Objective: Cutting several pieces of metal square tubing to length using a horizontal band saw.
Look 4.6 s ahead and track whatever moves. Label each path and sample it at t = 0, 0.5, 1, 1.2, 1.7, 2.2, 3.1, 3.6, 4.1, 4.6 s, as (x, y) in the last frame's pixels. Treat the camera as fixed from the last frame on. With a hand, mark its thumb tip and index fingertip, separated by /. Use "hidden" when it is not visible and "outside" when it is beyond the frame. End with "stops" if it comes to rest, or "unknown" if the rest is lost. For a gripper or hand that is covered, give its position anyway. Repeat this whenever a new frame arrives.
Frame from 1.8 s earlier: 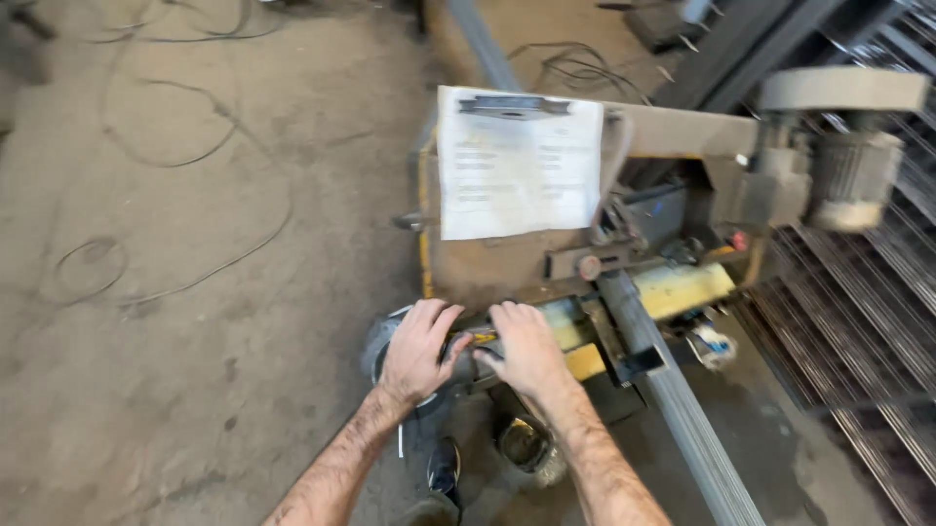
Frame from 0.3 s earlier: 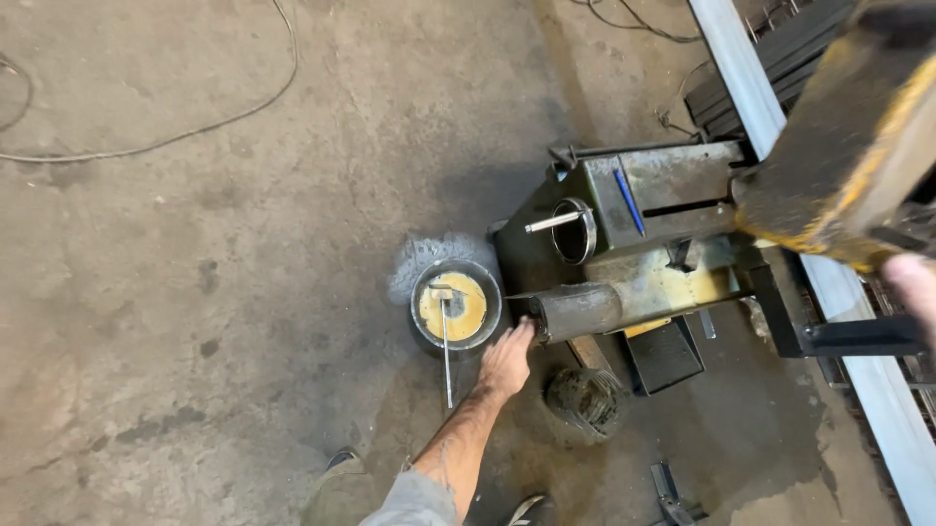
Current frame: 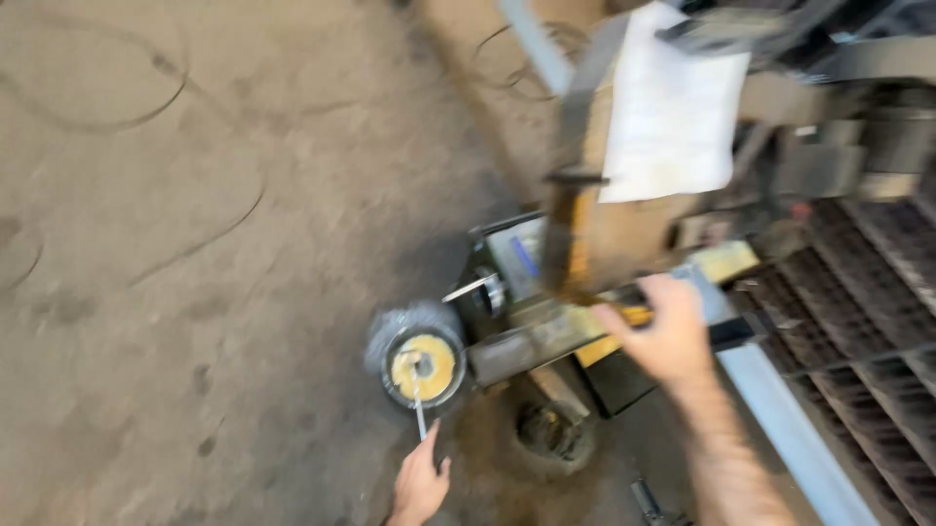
band saw head with yellow handle and motor: (717, 161) (838, 149) (773, 159) (779, 153) (737, 174) stops
small black-handled brush: hidden hidden (828, 420) (818, 375) (789, 347) (778, 262) (738, 234) stops
left hand: (449, 454)/(437, 410) (686, 346)/(708, 276) (675, 328)/(650, 304) (662, 323)/(643, 305) (623, 340)/(607, 327) (620, 343)/(603, 333) (629, 344)/(616, 337) stops
right hand: (598, 312)/(631, 287) (705, 436)/(723, 392) (811, 413)/(816, 401) (805, 380)/(805, 368) (776, 363)/(782, 329) (776, 278)/(767, 250) (742, 243)/(728, 225) stops

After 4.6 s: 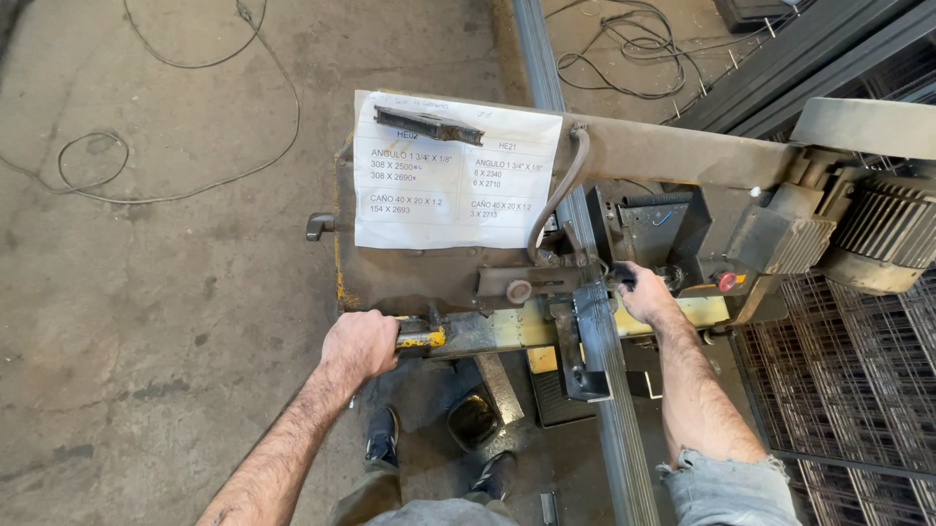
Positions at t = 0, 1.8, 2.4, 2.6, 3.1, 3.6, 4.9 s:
band saw head with yellow handle and motor: (570, 213) (541, 217) stops
small black-handled brush: (623, 276) outside (602, 485) (617, 440) (598, 388) stops
left hand: (388, 351)/(380, 340) (427, 352)/(390, 340) (431, 352)/(392, 339) (429, 349)/(392, 337) (425, 350)/(399, 333) (425, 351)/(389, 337) (423, 350)/(388, 336)
right hand: (620, 287)/(618, 264) outside (584, 477)/(607, 465) (597, 432)/(624, 420) (582, 401)/(613, 373) stops

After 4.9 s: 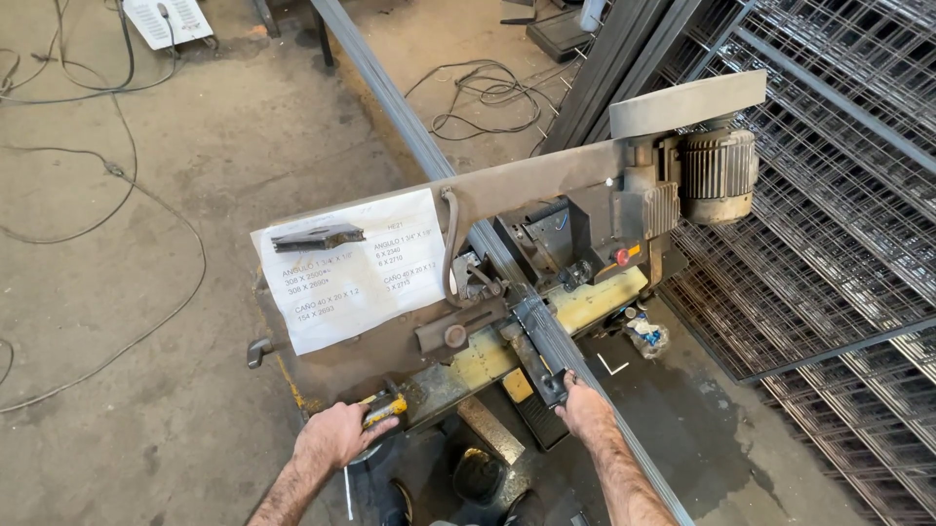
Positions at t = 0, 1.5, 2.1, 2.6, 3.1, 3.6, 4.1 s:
small black-handled brush: (563, 386) (521, 309) (531, 243) (506, 251) (504, 254) (505, 264) (491, 279)
right hand: (558, 413)/(570, 368) (521, 319)/(516, 283) (533, 262)/(523, 234) (508, 265)/(495, 242) (501, 270)/(498, 242) (507, 281)/(505, 246) (492, 297)/(484, 273)

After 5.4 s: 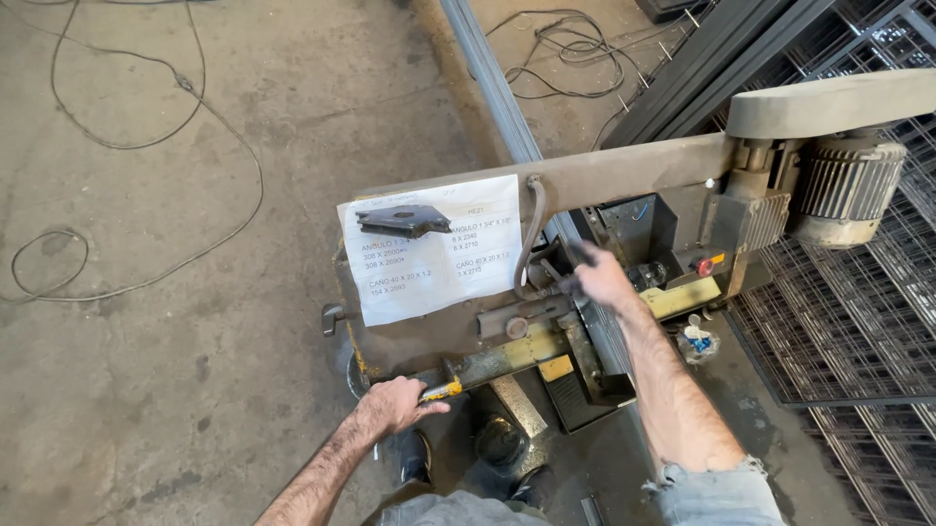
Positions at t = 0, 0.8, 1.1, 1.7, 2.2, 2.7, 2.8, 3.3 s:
small black-handled brush: (578, 256) (576, 262) (602, 244) (620, 250) (601, 249) (589, 249) (573, 264) (568, 271)
right hand: (581, 274)/(574, 242) (579, 280)/(564, 253) (594, 262)/(603, 229) (611, 265)/(614, 239) (597, 264)/(595, 236) (582, 266)/(587, 232) (572, 284)/(567, 254) (563, 292)/(559, 267)

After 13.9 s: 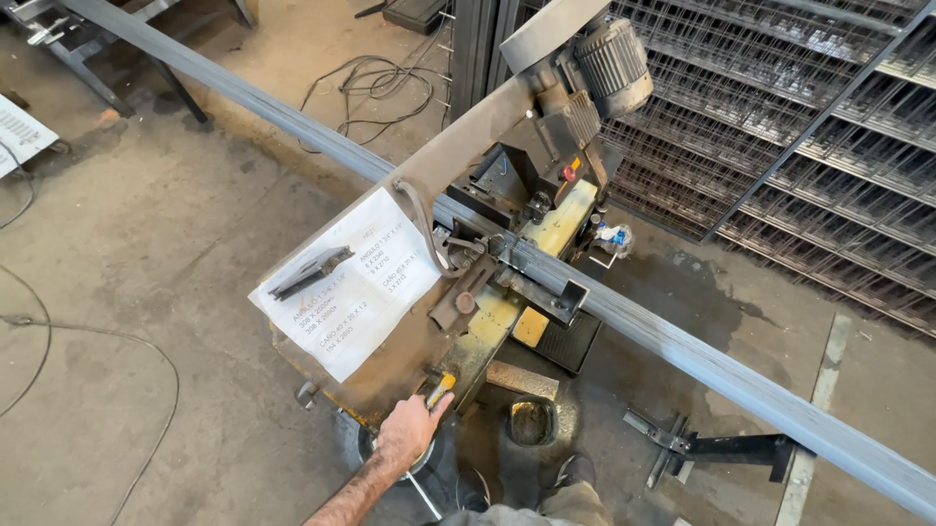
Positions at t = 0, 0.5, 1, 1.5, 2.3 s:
small black-handled brush: hidden hidden (628, 458) (462, 390) (461, 392)

